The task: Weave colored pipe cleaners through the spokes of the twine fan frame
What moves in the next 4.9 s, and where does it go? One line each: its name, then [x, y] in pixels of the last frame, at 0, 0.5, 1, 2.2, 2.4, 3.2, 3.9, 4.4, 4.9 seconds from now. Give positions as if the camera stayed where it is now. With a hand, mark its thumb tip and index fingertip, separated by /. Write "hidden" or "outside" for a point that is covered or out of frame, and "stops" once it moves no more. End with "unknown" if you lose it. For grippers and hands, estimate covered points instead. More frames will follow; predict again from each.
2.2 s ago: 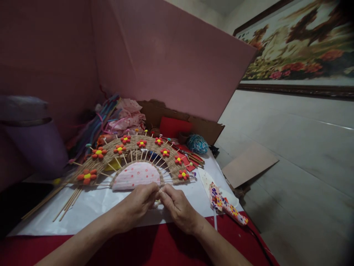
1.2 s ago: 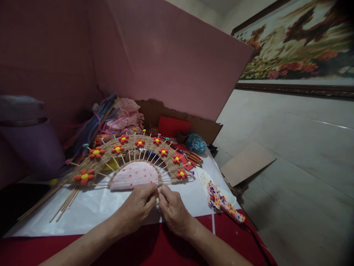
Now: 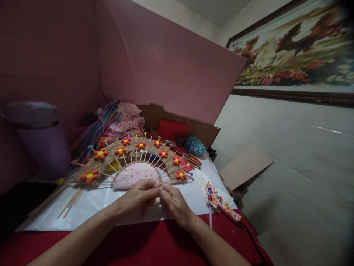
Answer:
floral hot glue gun: [217, 201] [217, 201] [217, 201] [217, 201] [217, 201] [217, 201] [216, 199] [216, 198] [224, 188]
left hand: [163, 187]/[155, 196] [162, 188]/[156, 197] [155, 186]/[152, 195] [162, 190]/[157, 196] [161, 192]/[157, 196] [162, 185]/[159, 192] [169, 190]/[164, 192] [198, 196]/[201, 199] [200, 197]/[204, 199]
right hand: [161, 189]/[162, 199] [160, 190]/[162, 200] [161, 189]/[164, 200] [161, 191]/[162, 200] [161, 193]/[162, 201] [162, 187]/[161, 195] [221, 210]/[220, 200] [222, 205]/[222, 201] [227, 194]/[224, 198]

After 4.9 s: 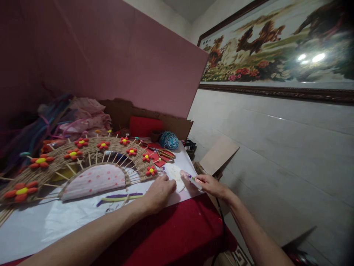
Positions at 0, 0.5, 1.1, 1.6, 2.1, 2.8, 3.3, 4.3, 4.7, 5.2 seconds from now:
pale pink pipe cleaner: hidden hidden [160, 183] [157, 182] [159, 186] [160, 189] stops
floral hot glue gun: [192, 178] [209, 164] [185, 190] [180, 194] stops
left hand: [170, 191]/[174, 192] [170, 192]/[174, 193] [161, 182]/[159, 180] [160, 181]/[158, 180] [161, 182]/[160, 179] [165, 187]/[161, 185] stops
right hand: [194, 183]/[192, 187] [204, 170]/[198, 171] [179, 201]/[181, 222] [174, 205]/[179, 226] [174, 203]/[179, 226] [173, 203]/[180, 224] [174, 204]/[183, 225] stops

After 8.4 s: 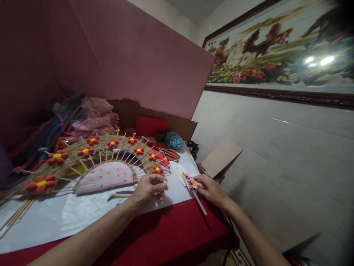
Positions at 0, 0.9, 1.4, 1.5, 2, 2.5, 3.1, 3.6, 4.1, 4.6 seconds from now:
pale pink pipe cleaner: [166, 183] [168, 183] [168, 183] [168, 183] [170, 183] [179, 172] [177, 171] [175, 167] stops
left hand: [170, 184]/[166, 183] [171, 183]/[168, 181] [171, 184]/[168, 182] [170, 184]/[168, 182] [171, 188]/[170, 181] [153, 177]/[155, 179] [146, 176]/[151, 175] [148, 173]/[151, 174] stops
right hand: [200, 186]/[192, 179] [172, 185]/[170, 187] [170, 184]/[170, 187] [170, 185]/[169, 187] [173, 184]/[175, 187] [178, 173]/[183, 175] [176, 171]/[179, 174] [176, 168]/[179, 172] [177, 167]/[178, 169] [177, 167]/[177, 169]

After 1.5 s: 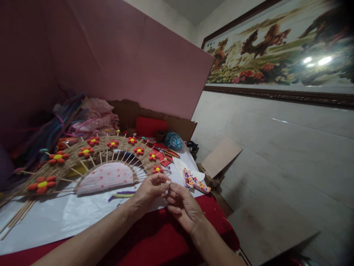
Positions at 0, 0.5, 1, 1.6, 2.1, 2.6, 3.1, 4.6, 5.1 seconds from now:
pale pink pipe cleaner: [169, 183] [171, 183] [179, 172] [177, 171] [176, 167] [177, 166] [175, 166] stops
left hand: [171, 184]/[168, 182] [172, 188]/[171, 181] [153, 177]/[156, 179] [147, 177]/[152, 175] [148, 173]/[151, 174] stops
right hand: [171, 185]/[170, 187] [174, 184]/[175, 187] [179, 173]/[183, 175] [177, 171]/[179, 174] [176, 168]/[179, 172] [177, 167]/[178, 169] stops

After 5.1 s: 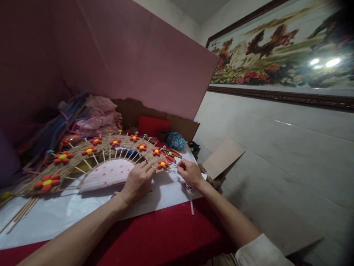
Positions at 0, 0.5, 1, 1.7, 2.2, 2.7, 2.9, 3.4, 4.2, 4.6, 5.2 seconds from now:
right hand: [179, 167]/[178, 169] [179, 163]/[177, 167] [176, 164]/[176, 167] [176, 164]/[176, 166] [175, 164]/[176, 166] [177, 166]/[177, 166] [175, 166]/[176, 166] [176, 165]/[176, 167] [175, 164]/[176, 168] [185, 161]/[186, 165] [182, 154]/[179, 155]

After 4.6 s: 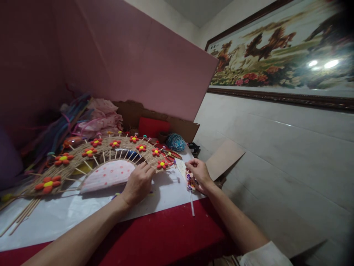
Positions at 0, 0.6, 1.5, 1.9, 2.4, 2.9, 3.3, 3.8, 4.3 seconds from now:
twine fan with red flowers: [106, 156] [105, 155] [102, 148] [101, 143] [101, 140] [103, 141] [102, 145] [105, 145] [105, 155]
scissors: [173, 154] [173, 154] [173, 154] [173, 154] [173, 154] [173, 154] [169, 153] [172, 151] [202, 149]
left hand: [152, 172]/[154, 177] [150, 173]/[153, 176] [149, 157]/[151, 161] [146, 147]/[148, 150] [141, 140]/[142, 143] [143, 143]/[144, 146] [145, 148]/[147, 151] [148, 153]/[150, 157] [148, 175]/[153, 177]
right hand: [185, 162]/[186, 166] [182, 155]/[179, 157] [162, 182]/[158, 182] [160, 166]/[158, 163] [149, 159]/[151, 149] [143, 165]/[142, 151] [171, 153]/[172, 152] [169, 148]/[170, 143] [202, 156]/[202, 150]

